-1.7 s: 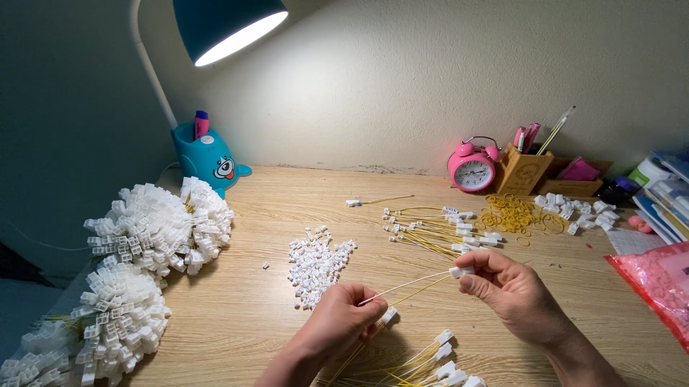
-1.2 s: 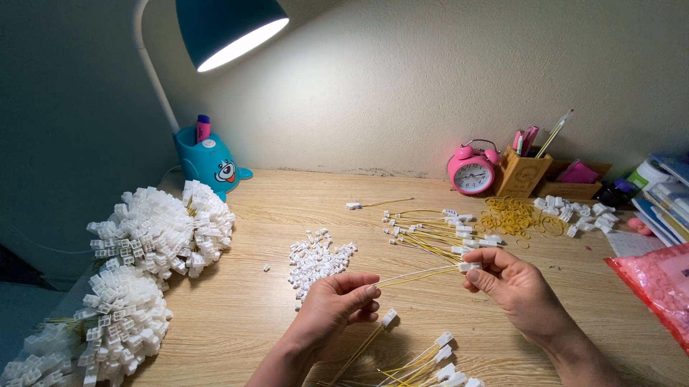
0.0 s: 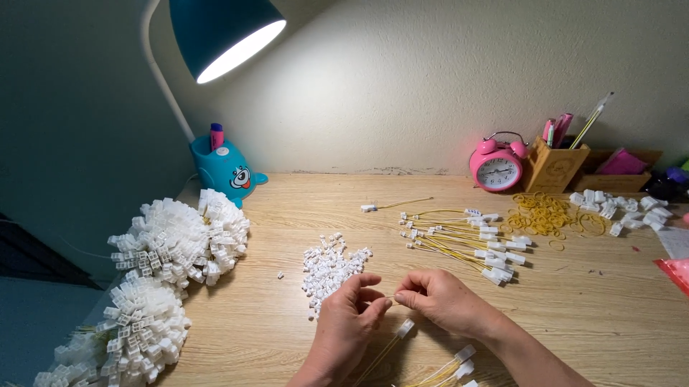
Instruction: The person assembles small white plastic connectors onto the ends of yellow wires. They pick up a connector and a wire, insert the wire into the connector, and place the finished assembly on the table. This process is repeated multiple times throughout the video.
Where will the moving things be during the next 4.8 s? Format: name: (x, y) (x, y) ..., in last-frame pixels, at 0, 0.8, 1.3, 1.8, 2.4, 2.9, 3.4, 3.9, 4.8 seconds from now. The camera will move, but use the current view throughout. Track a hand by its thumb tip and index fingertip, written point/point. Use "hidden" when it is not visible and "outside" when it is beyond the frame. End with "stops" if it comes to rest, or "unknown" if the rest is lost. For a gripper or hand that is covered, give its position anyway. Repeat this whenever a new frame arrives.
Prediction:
yellow and white wire pair with plug: (405, 299) (410, 288) (411, 288) (420, 283) (424, 288) (428, 288) stops
left hand: (389, 301)/(382, 283) (368, 252)/(368, 251) (399, 286)/(394, 278) (394, 285)/(401, 278) (396, 288)/(400, 281) (401, 293)/(401, 284) (400, 294)/(401, 290) (399, 291)/(401, 300) (393, 284)/(396, 287)
right hand: (395, 296)/(399, 303) (406, 283)/(408, 290) (408, 283)/(408, 288) (416, 281)/(415, 289) (417, 284)/(416, 289) (417, 282)/(418, 289) (422, 284)/(422, 289) (421, 294)/(422, 295) (411, 285)/(416, 288)

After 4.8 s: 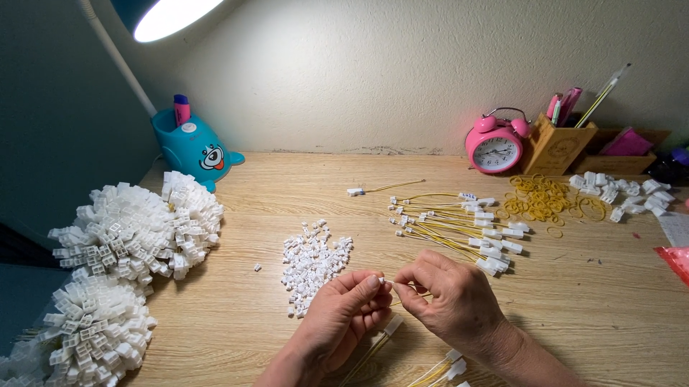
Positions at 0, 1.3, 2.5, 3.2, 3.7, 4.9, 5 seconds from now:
left hand: (377, 279)/(381, 282) (379, 283)/(374, 269) (378, 279)/(387, 279) (380, 279)/(385, 283) (381, 281)/(388, 286) (383, 284)/(390, 291) (385, 285)/(391, 290)
right hand: (397, 282)/(402, 287) (397, 284)/(399, 286) (392, 282)/(397, 292) (399, 285)/(406, 295) (401, 288)/(409, 300) (402, 288)/(418, 301) (401, 288)/(417, 301)

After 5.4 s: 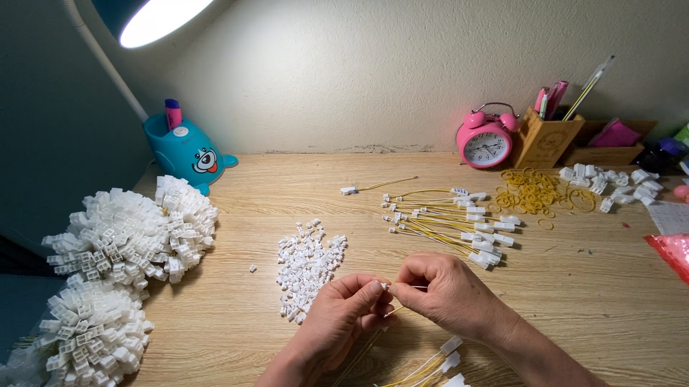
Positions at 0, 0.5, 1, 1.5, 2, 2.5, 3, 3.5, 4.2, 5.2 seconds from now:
yellow and white wire pair with plug: (416, 291) (411, 283) (405, 279) (402, 283) (405, 283) (402, 279) (403, 279) (403, 280) (400, 283) (414, 251)
yellow and white wire pair with plug: (361, 352) (361, 352) (361, 352) (361, 352) (361, 352) (361, 352) (361, 352) (361, 352) (361, 352) (371, 336)
small white connector: (385, 286) (381, 279) (377, 275) (373, 270) (374, 272) (376, 273) (376, 273) (375, 274) (378, 275) (374, 227)
left hand: (380, 284)/(386, 290) (378, 278)/(381, 287) (374, 275)/(378, 284) (368, 270)/(370, 277) (369, 271)/(375, 279) (369, 273)/(377, 279) (369, 273)/(376, 279) (369, 273)/(377, 280) (373, 275)/(380, 284) (359, 267)/(366, 261)
right hand: (391, 286)/(409, 299) (389, 281)/(392, 283) (393, 279)/(394, 281) (390, 288)/(396, 287) (396, 281)/(401, 284) (390, 277)/(395, 280) (389, 278)/(397, 282) (387, 279)/(395, 282) (384, 280)/(395, 286) (394, 322)/(394, 313)

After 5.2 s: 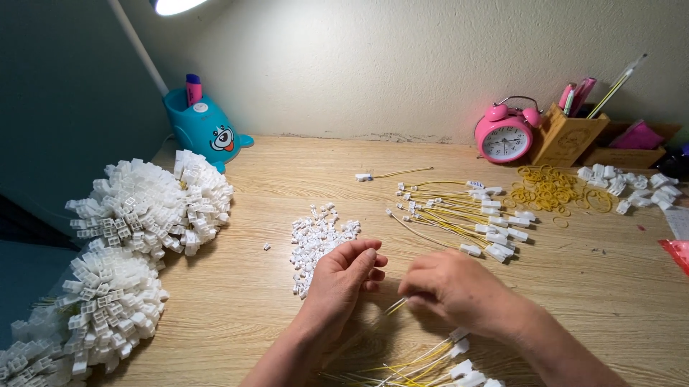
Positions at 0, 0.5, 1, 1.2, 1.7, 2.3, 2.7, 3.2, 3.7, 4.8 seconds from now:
yellow and white wire pair with plug: (382, 317) (426, 257) (409, 274) (408, 276) (411, 265) (414, 261) (411, 266) (418, 267) stops
small white connector: hidden hidden hidden hidden hidden hidden hidden (373, 243) (383, 260) (387, 263)
left hand: (374, 251)/(380, 246) (386, 262)/(384, 275) (397, 272)/(397, 287) (401, 277)/(393, 282) (364, 250)/(355, 234) (339, 229)/(346, 230) (336, 237)/(343, 237) (371, 243)/(371, 247) (381, 258)/(384, 264) (384, 259)/(385, 269)
right hand: (405, 306)/(405, 297) (460, 257)/(457, 252) (400, 276)/(394, 286) (398, 279)/(396, 288) (406, 264)/(407, 276) (404, 262)/(409, 277) (399, 267)/(405, 280) (404, 267)/(407, 278) (407, 271)/(415, 284) (405, 271)/(412, 285)

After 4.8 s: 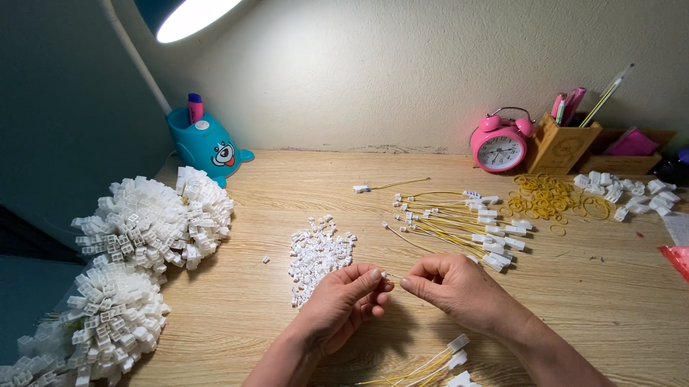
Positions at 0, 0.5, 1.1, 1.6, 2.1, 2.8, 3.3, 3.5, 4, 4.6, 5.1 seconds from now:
left hand: (380, 271)/(381, 280) (386, 281)/(385, 277) (387, 275)/(388, 283) (394, 286)/(394, 280) (397, 284)/(394, 286) (398, 282)/(397, 284) (393, 278)/(394, 283) (393, 278)/(394, 280) (377, 271)/(382, 266) stops

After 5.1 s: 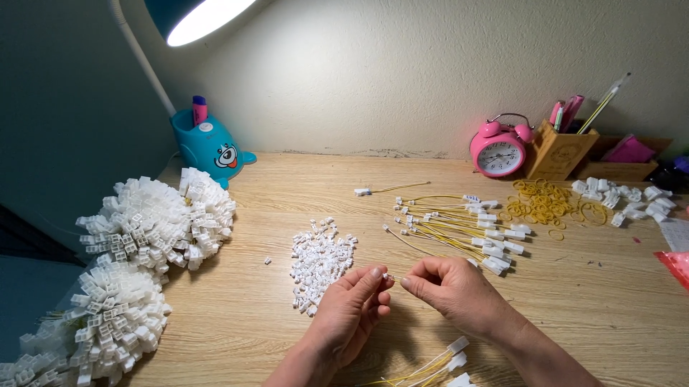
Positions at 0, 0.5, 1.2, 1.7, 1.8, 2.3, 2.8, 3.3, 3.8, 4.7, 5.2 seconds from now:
yellow and white wire pair with plug: (409, 283) (409, 283) (410, 285) (410, 286) (411, 287) (409, 288) (407, 286) (394, 268) stops
small white connector: (385, 276) (387, 276) (389, 279) (390, 279) (389, 280) (389, 279) (385, 278) (371, 264) stops
left hand: (381, 270)/(385, 271) (383, 271)/(387, 272) (384, 275)/(388, 274) (384, 275)/(388, 274) (383, 275)/(388, 273) (383, 275)/(387, 273) (379, 274)/(382, 268) (367, 264)/(367, 254) stops
right hand: (403, 281)/(412, 296) (403, 282)/(411, 296) (404, 284)/(411, 296) (405, 285)/(415, 298) (405, 285)/(415, 299) (403, 286)/(414, 300) (400, 285)/(414, 300) (389, 270)/(400, 281) (387, 269)/(398, 280) (386, 269)/(402, 279) (384, 270)/(394, 281)

